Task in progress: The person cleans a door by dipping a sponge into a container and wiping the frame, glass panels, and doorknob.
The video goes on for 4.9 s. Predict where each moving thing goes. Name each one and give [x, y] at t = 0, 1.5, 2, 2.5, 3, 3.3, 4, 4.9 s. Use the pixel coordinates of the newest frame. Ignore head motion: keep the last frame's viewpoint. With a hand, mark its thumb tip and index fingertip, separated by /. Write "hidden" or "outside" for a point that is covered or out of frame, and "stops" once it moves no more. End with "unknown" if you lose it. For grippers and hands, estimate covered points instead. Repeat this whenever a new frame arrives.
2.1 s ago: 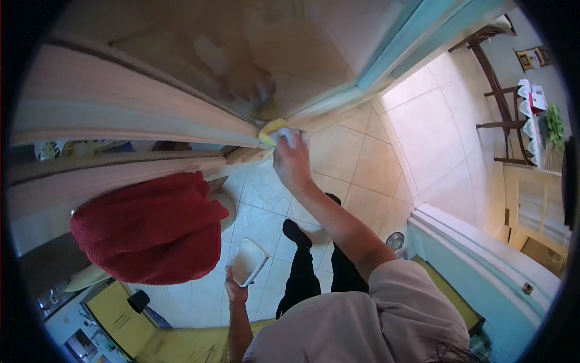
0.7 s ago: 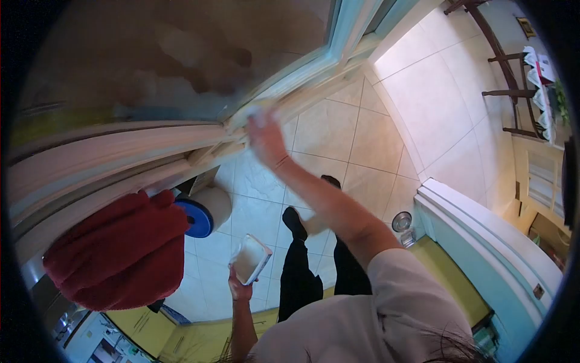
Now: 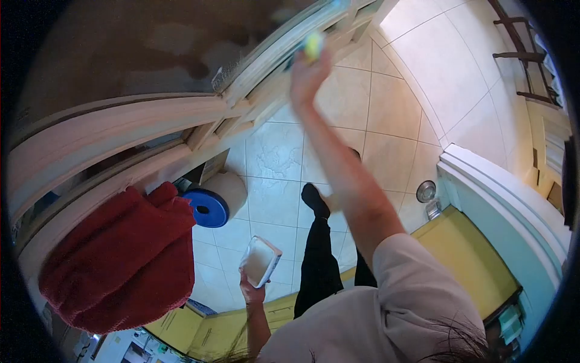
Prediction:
yellow and green sponge: [311, 47] [365, 59] [242, 137] [247, 141] [236, 141] [374, 58] [358, 45] [265, 119]
white rectangular plastic container: [260, 261] [264, 269] [266, 261] [259, 268] [284, 271] [295, 270] [354, 235] [343, 226]
left hand: [240, 269]/[250, 261] [243, 275]/[252, 267] [245, 266]/[255, 260] [242, 275]/[248, 266] [265, 277]/[272, 268] [278, 277]/[286, 269] [341, 235]/[342, 227] [329, 229]/[333, 221]
right hand: [300, 56]/[313, 43] [363, 56]/[367, 48] [241, 141]/[245, 130] [253, 153]/[247, 145] [233, 155]/[230, 149] [376, 57]/[374, 52] [351, 52]/[361, 45] [273, 130]/[266, 115]

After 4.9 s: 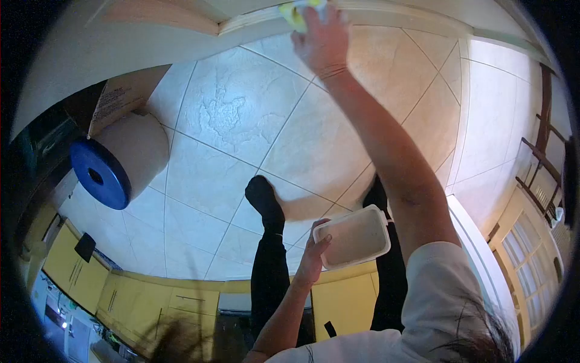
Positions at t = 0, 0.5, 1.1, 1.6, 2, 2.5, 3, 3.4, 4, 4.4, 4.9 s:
yellow and green sponge: [300, 13] [262, 23] outside outside outside [169, 5] outside outside outside [521, 45] outside
white rectangular plastic container: [352, 238] [346, 233] [341, 238] [338, 235] [338, 231] [337, 236] [339, 234] [341, 230] [344, 232] [345, 236] [350, 244]
left hand: [331, 238]/[330, 223] [322, 234]/[322, 218] [317, 240]/[318, 221] [313, 238]/[314, 220] [313, 236]/[313, 217] [311, 237]/[313, 221] [312, 237]/[314, 219] [315, 234]/[315, 214] [320, 237]/[319, 219] [319, 240]/[319, 222] [326, 242]/[325, 221]
right hand: [299, 37]/[306, 9] [266, 45]/[262, 23] outside [207, 12]/outside [218, 4]/outside [202, 8]/outside [234, 3]/outside [441, 5]/outside outside [522, 42]/[530, 54] unknown

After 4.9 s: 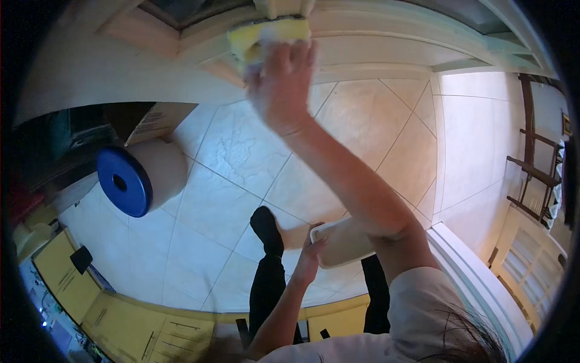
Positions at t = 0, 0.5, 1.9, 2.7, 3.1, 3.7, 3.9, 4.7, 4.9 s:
yellow and green sponge: [268, 38] [338, 27] [148, 80] [185, 75] [83, 62] [129, 73] [165, 70] [234, 84] [207, 94]
white rectangular plastic container: [344, 242] [341, 234] [306, 237] [271, 236] [269, 233] [270, 227] [256, 226] [229, 229] [228, 229]
left hand: [325, 239]/[325, 226] [316, 233]/[317, 218] [284, 236]/[283, 221] [253, 239]/[255, 224] [256, 237]/[256, 223] [259, 234]/[259, 222] [244, 231]/[249, 220] [223, 235]/[226, 225] [223, 237]/[225, 227]
right hand: [256, 71]/[270, 39] [340, 55]/[332, 39] [172, 97]/[159, 95] [206, 82]/[191, 82] [125, 80]/[106, 81] [164, 80]/[141, 89] [192, 81]/[172, 82] [232, 93]/[225, 90] [219, 98]/[212, 94]

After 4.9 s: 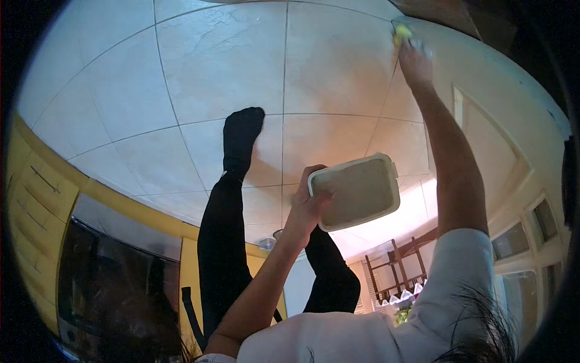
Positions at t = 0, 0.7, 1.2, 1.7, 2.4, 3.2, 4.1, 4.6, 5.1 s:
yellow and green sponge: [402, 34] [496, 92] [449, 61] hidden [423, 190] [462, 107] [471, 190] [470, 213] [473, 198]
white rectangular plastic container: [354, 192] [364, 191] [358, 196] [370, 199] [363, 189] [359, 187] [366, 195] [366, 202] [378, 199]
left hand: [334, 190]/[327, 171] [344, 190]/[336, 170] [335, 198]/[329, 177] [349, 196]/[340, 176] [355, 188]/[337, 173] [348, 186]/[333, 172] [362, 195]/[342, 178] [361, 200]/[346, 183] [374, 197]/[362, 183]
right hand: [404, 53]/[404, 41] [497, 126]/[496, 107] [440, 76]/[440, 66] unknown

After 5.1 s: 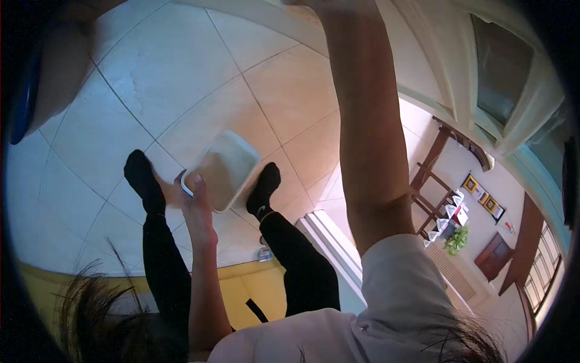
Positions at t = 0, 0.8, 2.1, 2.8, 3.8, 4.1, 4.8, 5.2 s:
yellow and green sponge: [401, 74] [226, 3] [307, 4] outside [197, 191] [332, 44] [287, 1] outside
white rectangular plastic container: [221, 171] [204, 167] [174, 169] [180, 172] [177, 168] [176, 170] [183, 176] [186, 175]
left hand: [198, 175]/[190, 167] [172, 179]/[174, 169] [146, 187]/[151, 183] [154, 189]/[154, 184] [164, 191]/[155, 181] [149, 191]/[148, 184] [158, 194]/[154, 185] [157, 192]/[154, 183]
right hand: [394, 41]/[384, 29] outside [278, 16]/outside [308, 5]/outside [205, 192]/[194, 172] [320, 54]/[349, 31] [269, 1]/outside outside

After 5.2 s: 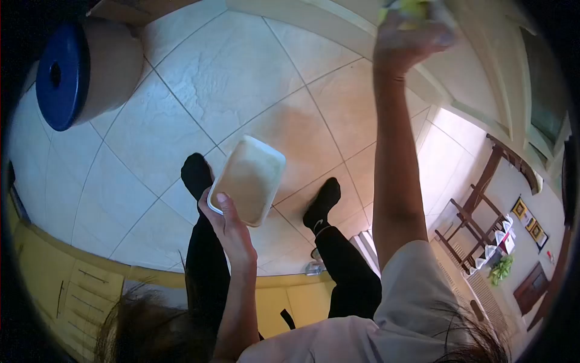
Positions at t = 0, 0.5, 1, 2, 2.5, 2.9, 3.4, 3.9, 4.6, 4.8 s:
yellow and green sponge: [408, 11] [376, 30] [356, 29] [323, 30] [296, 16] [379, 48] [348, 32] [439, 102] [440, 100] [441, 107]
white rectangular plastic container: [247, 181] [244, 178] [273, 175] [260, 165] [244, 171] [268, 182] [310, 171] [322, 154] [331, 161] [327, 162]
left hand: [218, 194]/[214, 185] [214, 193]/[211, 183] [247, 185]/[236, 178] [232, 174]/[222, 170] [213, 180]/[210, 178] [245, 192]/[235, 186] [306, 181]/[282, 172] [323, 160]/[293, 152] [330, 164]/[303, 155] [327, 163]/[298, 155]
right hand: [388, 14]/[409, 6] [358, 30]/[382, 23] [362, 35]/[363, 26] [322, 35]/[334, 20] [295, 20]/[310, 10] [363, 47]/[369, 35] [370, 40]/[360, 29] [455, 102]/[451, 97] [442, 101]/[447, 104] [437, 98]/[439, 97]

